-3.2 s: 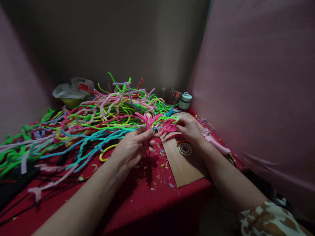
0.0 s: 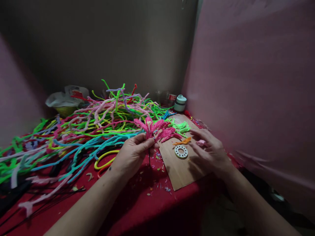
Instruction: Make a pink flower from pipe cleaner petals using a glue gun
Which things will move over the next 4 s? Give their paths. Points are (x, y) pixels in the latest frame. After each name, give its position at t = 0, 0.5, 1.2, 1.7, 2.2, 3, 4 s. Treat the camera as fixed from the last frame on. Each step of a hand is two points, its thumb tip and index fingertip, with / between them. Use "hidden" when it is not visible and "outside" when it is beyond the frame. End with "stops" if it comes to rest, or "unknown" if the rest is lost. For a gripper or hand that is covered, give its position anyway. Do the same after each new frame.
pink pipe cleaner flower on a stem: (149, 127) (142, 126) (141, 126) (147, 128) (147, 127) (138, 122) (136, 121)
pink glue gun: (202, 143) (202, 143) (202, 143) (202, 143) (202, 143) (204, 131) (169, 138)
pink pipe cleaner petal: (164, 127) (162, 126) (161, 126) (163, 128) (162, 131) (154, 124) (147, 122)
left hand: (156, 141)/(151, 142) (149, 136)/(148, 137) (147, 135)/(145, 136) (154, 138)/(154, 139) (156, 140)/(154, 142) (146, 134)/(146, 136) (144, 133)/(142, 136)
right hand: (192, 143)/(190, 131) (174, 133)/(172, 135) (166, 121)/(165, 123) (174, 128)/(169, 127) (187, 132)/(185, 125) (204, 139)/(201, 137) (176, 145)/(169, 147)

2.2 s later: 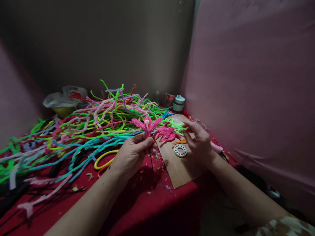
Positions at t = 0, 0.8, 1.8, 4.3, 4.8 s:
pink pipe cleaner flower on a stem: (147, 127) (138, 122) (136, 120) (139, 121) (140, 122)
pink glue gun: (215, 146) (203, 130) (168, 136) (167, 138) (178, 140)
pink pipe cleaner petal: (161, 130) (154, 124) (147, 121) (150, 123) (150, 124)
left hand: (156, 139)/(154, 141) (146, 133)/(146, 135) (144, 132)/(142, 135) (147, 133)/(144, 140) (147, 134)/(144, 140)
right hand: (187, 131)/(184, 124) (203, 138)/(199, 136) (175, 144)/(169, 146) (175, 145)/(164, 130) unknown

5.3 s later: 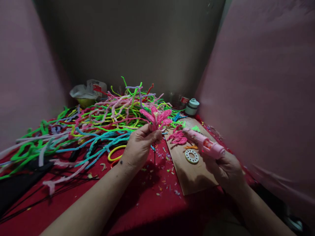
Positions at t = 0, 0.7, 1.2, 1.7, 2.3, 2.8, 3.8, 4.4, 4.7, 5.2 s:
pink pipe cleaner flower on a stem: (156, 119) (152, 115) (150, 115) (155, 119) (163, 122) (164, 123) (165, 125) (166, 126) (168, 126) (167, 124)
pink glue gun: (206, 146) (215, 149) (223, 153) stops
pink pipe cleaner petal: (166, 122) (165, 120) (164, 120) (170, 120) (174, 124) (175, 124) (176, 126) (175, 130) (177, 128) (176, 128)
left hand: (163, 132)/(159, 137) (159, 129)/(157, 132) (157, 128)/(157, 131) (162, 132)/(162, 132) (168, 136)/(165, 139) (170, 139)/(164, 143) (173, 142)/(170, 145) (172, 141)/(173, 144) (168, 134)/(173, 142) (166, 134)/(167, 139)
right hand: (204, 155)/(197, 142) (214, 150)/(211, 145) (166, 133)/(163, 131) (163, 127)/(165, 128) (165, 132)/(167, 137) (165, 132)/(166, 135) (167, 134)/(164, 136) (167, 135)/(166, 137) (168, 137)/(166, 137) (171, 135)/(169, 134)

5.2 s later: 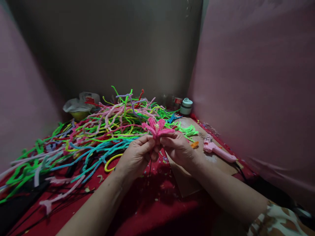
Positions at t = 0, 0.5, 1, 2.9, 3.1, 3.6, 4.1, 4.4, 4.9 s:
pink pipe cleaner flower on a stem: (157, 129) (157, 129) (141, 120) (143, 122) (143, 125) (152, 128) (153, 130) (151, 129) (149, 127)
pink glue gun: (218, 150) (218, 150) (218, 150) (218, 150) (218, 150) (218, 150) (218, 150) (218, 150) (212, 145)
pink pipe cleaner petal: hidden hidden (176, 135) (173, 131) (169, 129) (164, 134) (168, 137) (170, 132) (169, 129)
left hand: (156, 139)/(159, 144) (157, 141)/(159, 148) (143, 132)/(142, 135) (145, 132)/(144, 136) (146, 134)/(146, 136) (156, 139)/(153, 141) (156, 140)/(154, 141) (156, 138)/(154, 141) (155, 137)/(152, 140)
right hand: (161, 140)/(160, 139) (162, 135)/(162, 143) (177, 128)/(173, 127) (179, 131)/(177, 132) (175, 123)/(171, 124) (173, 131)/(170, 132) (178, 136)/(173, 136) (197, 137)/(193, 129) (215, 150)/(213, 147)

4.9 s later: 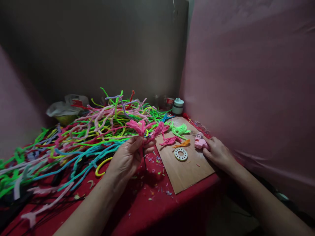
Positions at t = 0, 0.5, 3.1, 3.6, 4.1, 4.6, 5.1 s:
pink pipe cleaner petal: (159, 129) (153, 125) (153, 126) (151, 129) (155, 128) (158, 130) (155, 129)
left hand: (146, 138)/(143, 141) (142, 136)/(139, 138) (139, 135)/(138, 137) (140, 136)/(139, 139) (143, 138)/(141, 139) (146, 140)/(144, 140) (147, 140)/(149, 141)
right hand: (205, 147)/(203, 144) (193, 149)/(184, 132) unknown

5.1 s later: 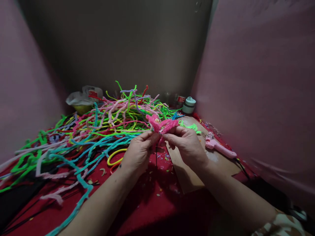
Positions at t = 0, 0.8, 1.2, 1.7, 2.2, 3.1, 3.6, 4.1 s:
pink pipe cleaner flower on a stem: (157, 125) (161, 126) (160, 128) (159, 127) (160, 122) (167, 121) stops
pink pipe cleaner petal: (170, 125) (170, 125) (170, 128) (168, 131) hidden hidden hidden hidden
long teal pipe cleaner: (89, 188) (89, 188) (89, 188) (89, 188) (89, 188) hidden hidden (96, 135)
left hand: (161, 135)/(162, 137) (164, 138)/(163, 140) (163, 140)/(164, 143) (163, 140)/(165, 143) (161, 133)/(161, 135) unknown
right hand: (165, 135)/(166, 136) (162, 137)/(163, 135) (161, 141)/(162, 139) (160, 140)/(163, 145) (160, 132)/(161, 133) (166, 129)/(166, 126) (166, 130)/(168, 127) (166, 130)/(167, 128)

